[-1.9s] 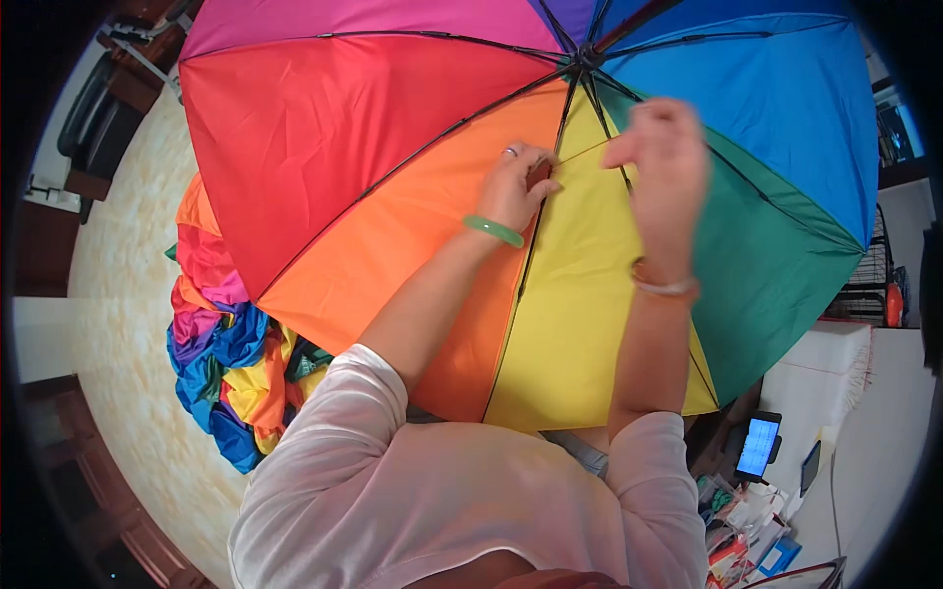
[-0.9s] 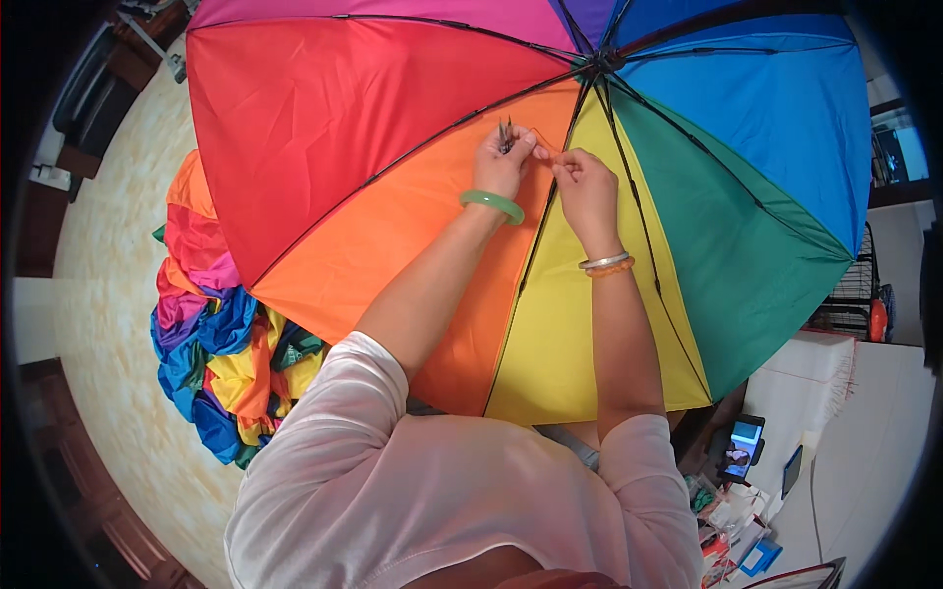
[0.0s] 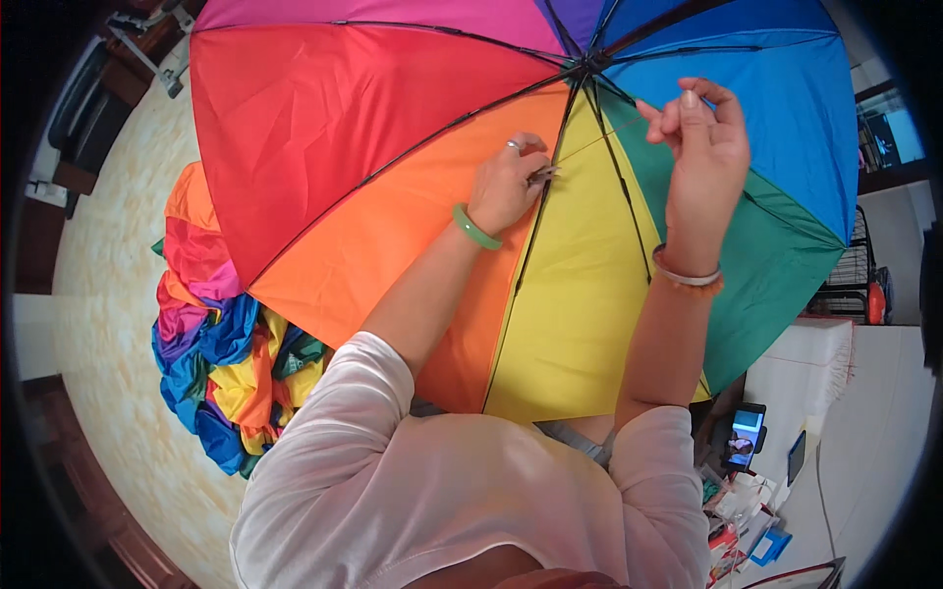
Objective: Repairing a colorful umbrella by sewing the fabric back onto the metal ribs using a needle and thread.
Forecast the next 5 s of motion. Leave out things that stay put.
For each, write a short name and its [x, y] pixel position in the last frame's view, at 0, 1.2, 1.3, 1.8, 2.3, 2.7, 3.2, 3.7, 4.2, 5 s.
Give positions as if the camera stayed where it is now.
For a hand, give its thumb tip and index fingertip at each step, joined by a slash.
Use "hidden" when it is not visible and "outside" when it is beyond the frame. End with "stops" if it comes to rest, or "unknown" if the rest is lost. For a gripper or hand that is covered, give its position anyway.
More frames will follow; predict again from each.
rainbow umbrella: [585, 68] [585, 67] [581, 64] [592, 59] [575, 63] [569, 63] [574, 63] [578, 63] [578, 62] [559, 193]
small metal thread snips: [541, 175] [524, 165] [521, 166] [526, 169] hidden hidden hidden hidden [507, 194] [473, 253]
needle with orange thread: [676, 88] [589, 89] [583, 88] [546, 75] [432, 77] [407, 89] [407, 86] [371, 100] [636, 248] [572, 264]
left hand: [540, 173]/[545, 168] [537, 172]/[533, 178] [535, 171]/[532, 173] [539, 170]/[536, 168] [515, 184]/[520, 166] [505, 187]/[514, 169] [512, 187]/[520, 168] [520, 187]/[521, 169] [527, 210]/[512, 199] [493, 266]/[493, 265]
right hand: [685, 98]/[682, 86] [598, 95]/[591, 92] [594, 96]/[586, 93] [557, 93]/[549, 85] [443, 110]/[451, 99] [417, 125]/[427, 118] [419, 118]/[429, 112] [389, 130]/[389, 113] [652, 245]/[651, 236] [587, 264]/[582, 259]

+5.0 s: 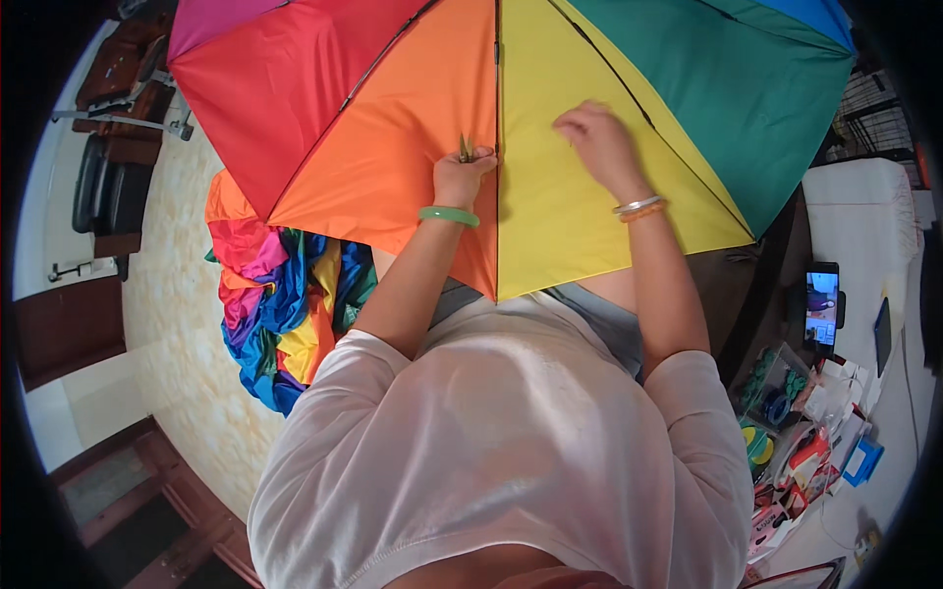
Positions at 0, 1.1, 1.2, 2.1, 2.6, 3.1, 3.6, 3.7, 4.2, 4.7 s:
needle with orange thread: [556, 127] [498, 149] [499, 148] [494, 166] [493, 168] [502, 145] [573, 158] [540, 170] [498, 149] [497, 151]
left hand: [488, 157]/[490, 157] [485, 150]/[490, 151] [486, 146]/[492, 147] [465, 146]/[470, 145] [472, 147]/[479, 147] [487, 150]/[492, 148] [499, 160]/[493, 157] [492, 162]/[486, 157] [480, 150]/[488, 150] [480, 151]/[488, 151]
right hand: [570, 123]/[564, 120] [506, 154]/[507, 153] [506, 153]/[507, 152] [495, 180]/[497, 194] [497, 182]/[495, 192] [528, 137]/[527, 141] [575, 156]/[573, 157] [554, 180]/[547, 178] [514, 157]/[512, 153] [512, 156]/[510, 157]

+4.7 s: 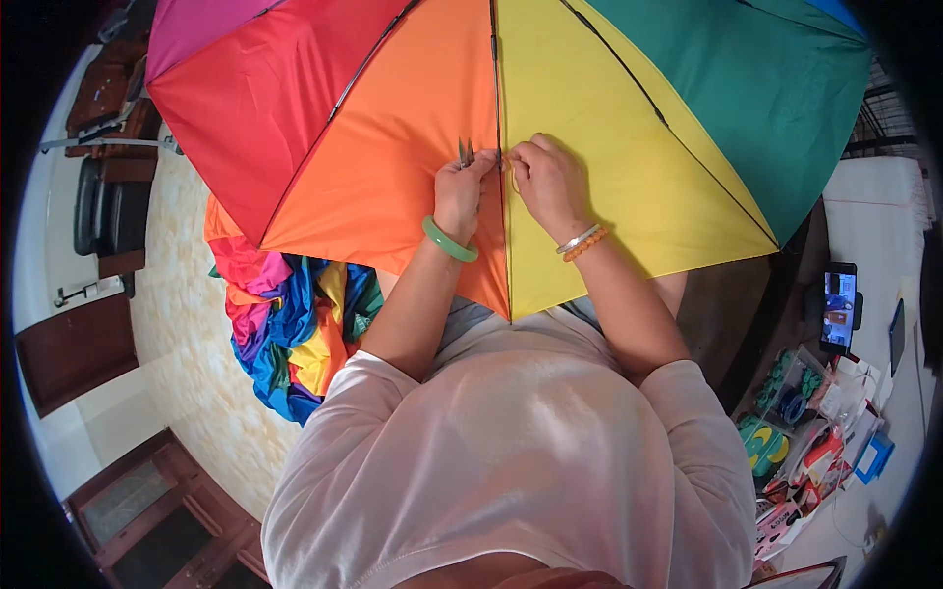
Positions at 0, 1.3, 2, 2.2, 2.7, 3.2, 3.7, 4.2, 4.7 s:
rainbow umbrella: [495, 59] [497, 48] [498, 36] [494, 36] [498, 32] [497, 34] stops
needle with orange thread: [505, 156] [502, 172] [515, 153] [547, 131] [595, 115] [532, 157] [512, 159] [512, 159] [502, 145]
left hand: [487, 157]/[496, 156] [481, 153]/[491, 153] [495, 154]/[501, 154] [498, 162]/[498, 160] [506, 168]/[498, 159] [504, 164]/[503, 157] [503, 163]/[502, 154] [498, 161]/[500, 158] [485, 148]/[491, 152]
right hand: [522, 161]/[520, 162] [505, 187]/[504, 198] [530, 145]/[531, 150] [565, 132]/[562, 137] [594, 139]/[594, 132] [544, 164]/[539, 158] [524, 168]/[520, 161] [523, 166]/[519, 159] [517, 148]/[515, 143]

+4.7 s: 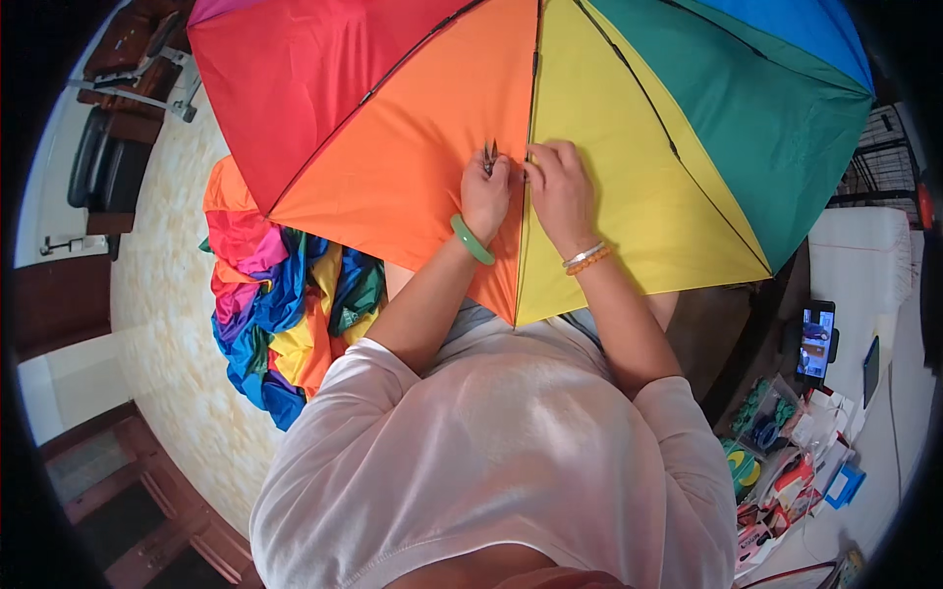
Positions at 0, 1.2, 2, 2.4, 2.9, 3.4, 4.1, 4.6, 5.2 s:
rainbow umbrella: [536, 59] [540, 50] [540, 50] [540, 50] [545, 47] [548, 48] [545, 52] [542, 43] [540, 37]
small metal thread snips: [489, 158] [470, 140] [513, 162] [524, 164] [524, 172] [478, 149] [511, 161] [496, 160] [510, 172]
needle with orange thread: [525, 159] [561, 157] [572, 128] [547, 120] [600, 77] [526, 161] [538, 101] [479, 52] [431, 77]
left hand: [505, 159]/[509, 164] [504, 142]/[508, 142] [518, 175]/[519, 171] [525, 169]/[525, 160] [523, 165]/[531, 157] [498, 146]/[504, 144] [519, 167]/[517, 164] [511, 179]/[506, 170] [510, 180]/[516, 166]
right hand: [539, 163]/[537, 159] [575, 162]/[568, 155] [597, 116]/[597, 115] [572, 99]/[571, 101] [613, 78]/[608, 73] [538, 168]/[534, 164] [551, 98]/[547, 95] [484, 54]/[480, 55] [438, 81]/[436, 83]

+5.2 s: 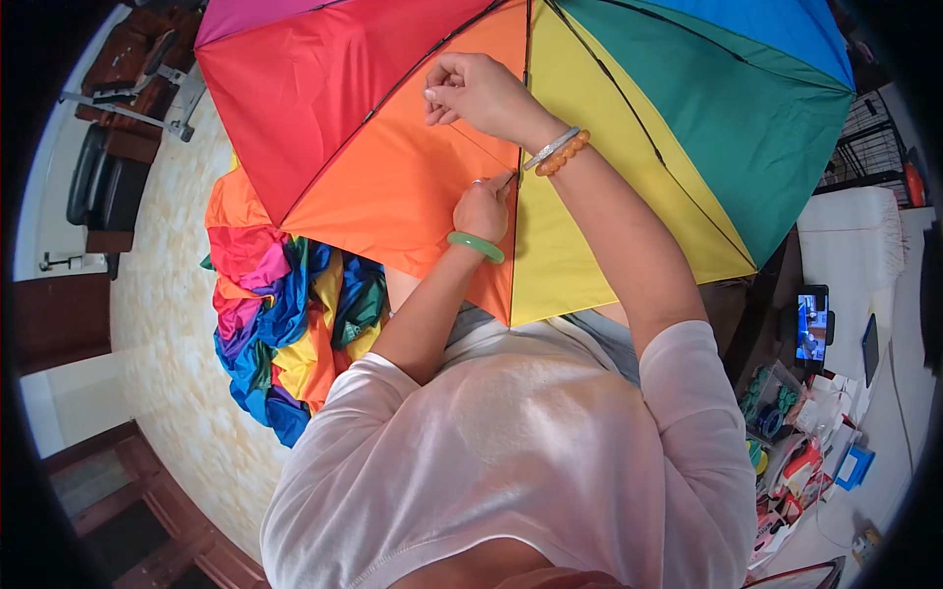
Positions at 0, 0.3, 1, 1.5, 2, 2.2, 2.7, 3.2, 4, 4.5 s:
rainbow umbrella: [528, 52] outside outside outside outside outside outside stops
small metal thread snips: [504, 183] [509, 161] [390, 105] [540, 182] [481, 114] [492, 131] [517, 175] [470, 84] stops
needle with orange thread: [427, 93] [499, 31] [610, 167] [614, 160] [545, 91] [530, 76] [526, 79] [518, 76] [513, 84] [511, 83]
left hand: [504, 190]/[510, 176] [517, 167]/[515, 157] [392, 108]/[380, 99] [527, 181]/[512, 171] [494, 113]/[484, 122] [502, 114]/[483, 127] [526, 184]/[511, 182] [489, 87]/[493, 88] [496, 85]/[502, 86] [497, 84]/[502, 83]
right hand: [434, 97]/[433, 99] [507, 24]/[504, 26] [615, 174]/[613, 178] [620, 165]/[617, 163] [561, 96]/[557, 93] [543, 89]/[538, 82] [538, 89]/[532, 83] [531, 88]/[530, 86] stops

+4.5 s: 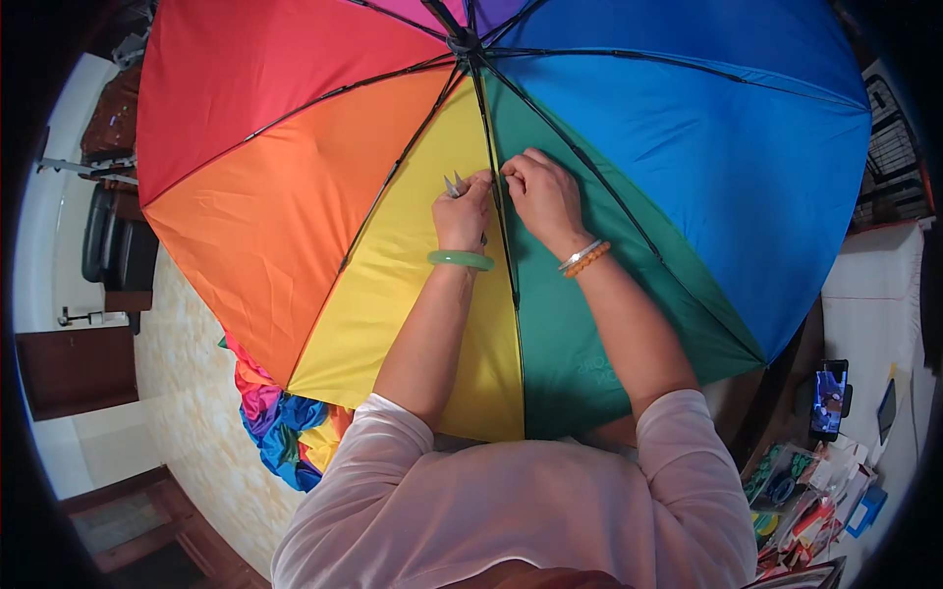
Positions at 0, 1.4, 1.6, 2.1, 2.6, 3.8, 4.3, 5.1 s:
needle with orange thread: [500, 175] [502, 169] [517, 167] [561, 145] [501, 175] [526, 145] [502, 170] [610, 126]
right hand: [516, 179]/[514, 174] [523, 171]/[517, 163] [535, 163]/[535, 164] [579, 149]/[565, 142] [520, 181]/[516, 176] [538, 155]/[533, 135] [527, 168]/[515, 157] [614, 138]/[613, 125]

